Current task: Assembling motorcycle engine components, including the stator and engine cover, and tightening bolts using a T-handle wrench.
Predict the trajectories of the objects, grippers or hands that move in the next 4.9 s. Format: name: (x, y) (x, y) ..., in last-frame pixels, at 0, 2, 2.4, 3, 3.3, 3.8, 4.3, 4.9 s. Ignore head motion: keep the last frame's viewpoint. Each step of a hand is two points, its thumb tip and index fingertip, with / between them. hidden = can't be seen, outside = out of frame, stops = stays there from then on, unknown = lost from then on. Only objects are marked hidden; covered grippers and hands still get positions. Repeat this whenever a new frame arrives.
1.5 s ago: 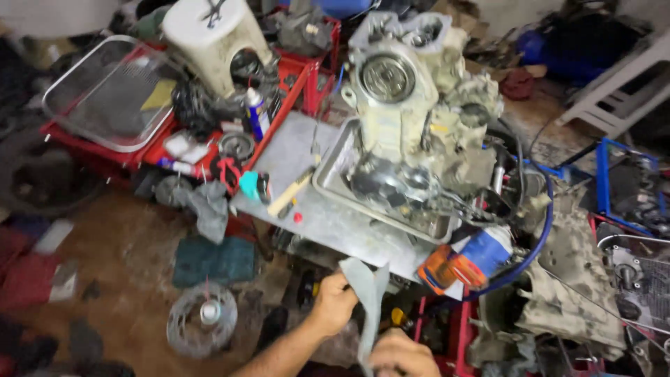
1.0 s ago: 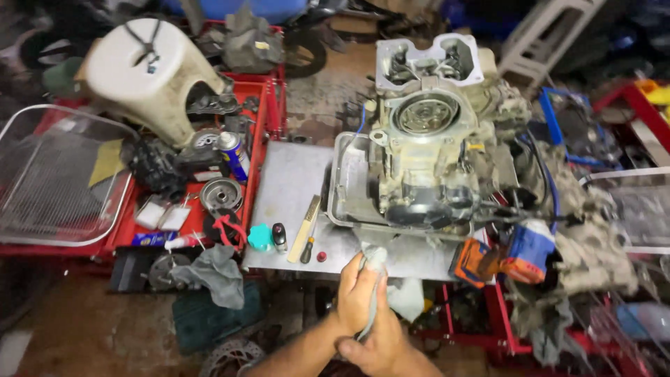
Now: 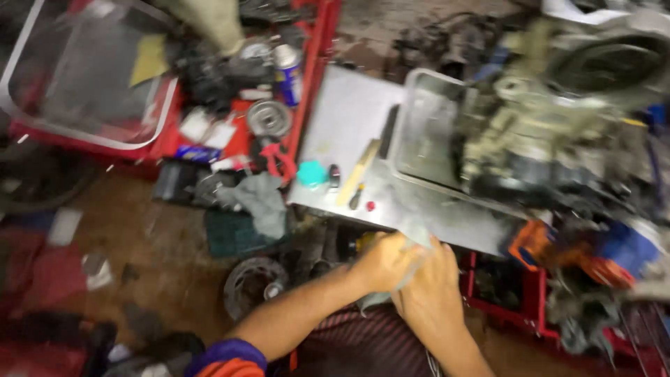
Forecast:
grey cloth rag: (412, 251) hidden hidden (161, 189) stops
right hand: (388, 276)/(402, 243) (406, 362)/(405, 363) outside outside (485, 325)/(479, 322) unknown

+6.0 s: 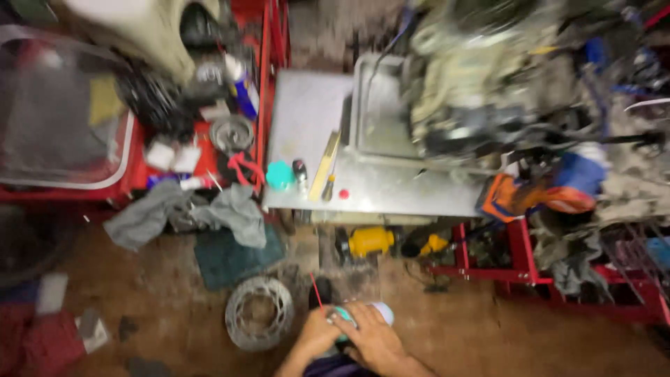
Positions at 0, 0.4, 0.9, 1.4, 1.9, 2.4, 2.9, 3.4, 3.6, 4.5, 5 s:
teal and white spray can with red straw: (358, 315) (413, 280) (458, 196) (428, 182) (454, 179) (347, 128) (310, 118) (307, 114) (307, 114) (307, 114) hidden
wooden-handled wire brush: (325, 167) (325, 167) (325, 167) (325, 167) (325, 167) (325, 167) (325, 167) (325, 167) (325, 167) (347, 182) (416, 109)
left hand: (344, 323)/(344, 318) (356, 314)/(359, 301) unknown
right hand: (350, 351)/(336, 317) (403, 300)/(423, 271) (435, 191)/(474, 168) (407, 176)/(442, 155) (429, 179)/(467, 155) (322, 144)/(355, 96) (296, 124)/(322, 76) (336, 205)/(340, 192) (339, 206)/(339, 190) (359, 187)/(346, 191) (414, 117)/(396, 120)

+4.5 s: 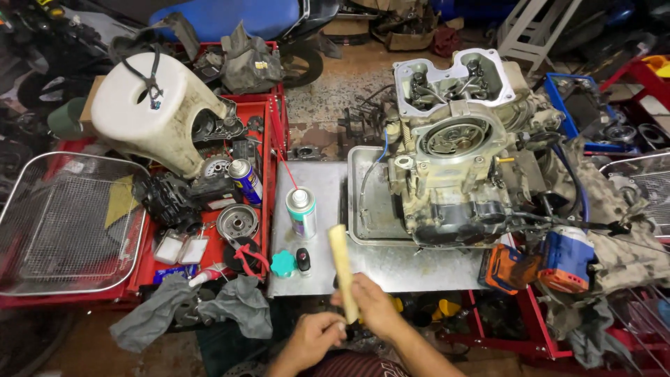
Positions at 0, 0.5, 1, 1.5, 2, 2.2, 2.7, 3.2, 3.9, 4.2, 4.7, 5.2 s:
wooden-handled wire brush: (343, 272) (401, 201) (412, 195) (410, 206) (427, 190) (400, 203) (405, 206) (408, 193) (398, 212) (401, 209) (414, 196) (416, 199)
left hand: (342, 327)/(345, 324) (387, 156)/(383, 113) (435, 102)/(448, 66) (434, 103)/(445, 69) (435, 106)/(444, 71) (436, 104)/(445, 69) (434, 108)/(444, 73) (432, 108)/(441, 74) (435, 108)/(443, 75) stops
right hand: (353, 283)/(342, 287) (398, 215)/(383, 216) (397, 206)/(386, 209) (401, 210)/(385, 212) (403, 202)/(400, 200) (390, 213)/(378, 212) (397, 213)/(400, 208) (397, 208)/(384, 207) (389, 217)/(385, 218) (397, 214)/(383, 215) (398, 208)/(392, 207) (401, 206)/(391, 206)

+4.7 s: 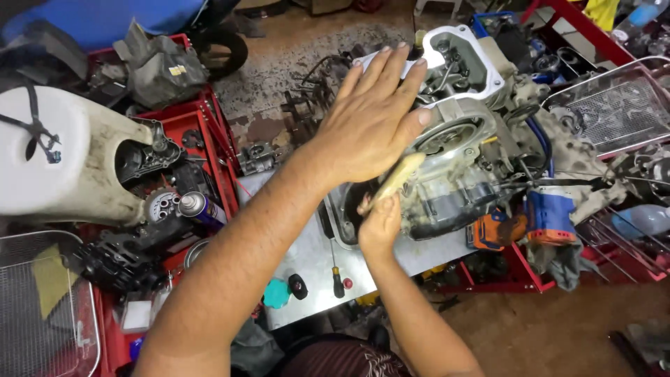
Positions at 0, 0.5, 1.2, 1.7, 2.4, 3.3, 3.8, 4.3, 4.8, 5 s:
wooden-handled wire brush: (394, 181) (397, 185) (387, 189) (394, 184) (380, 200) (376, 197) (376, 184) (389, 208) (382, 203) (384, 194)
right hand: (386, 204)/(378, 204) (389, 202)/(377, 204) (381, 209)/(369, 207) (381, 205)/(375, 207) (382, 212)/(367, 217) (380, 212)/(367, 220) (369, 205)/(366, 211) (371, 219)/(380, 218) (383, 216)/(367, 221) (381, 211)/(365, 213)

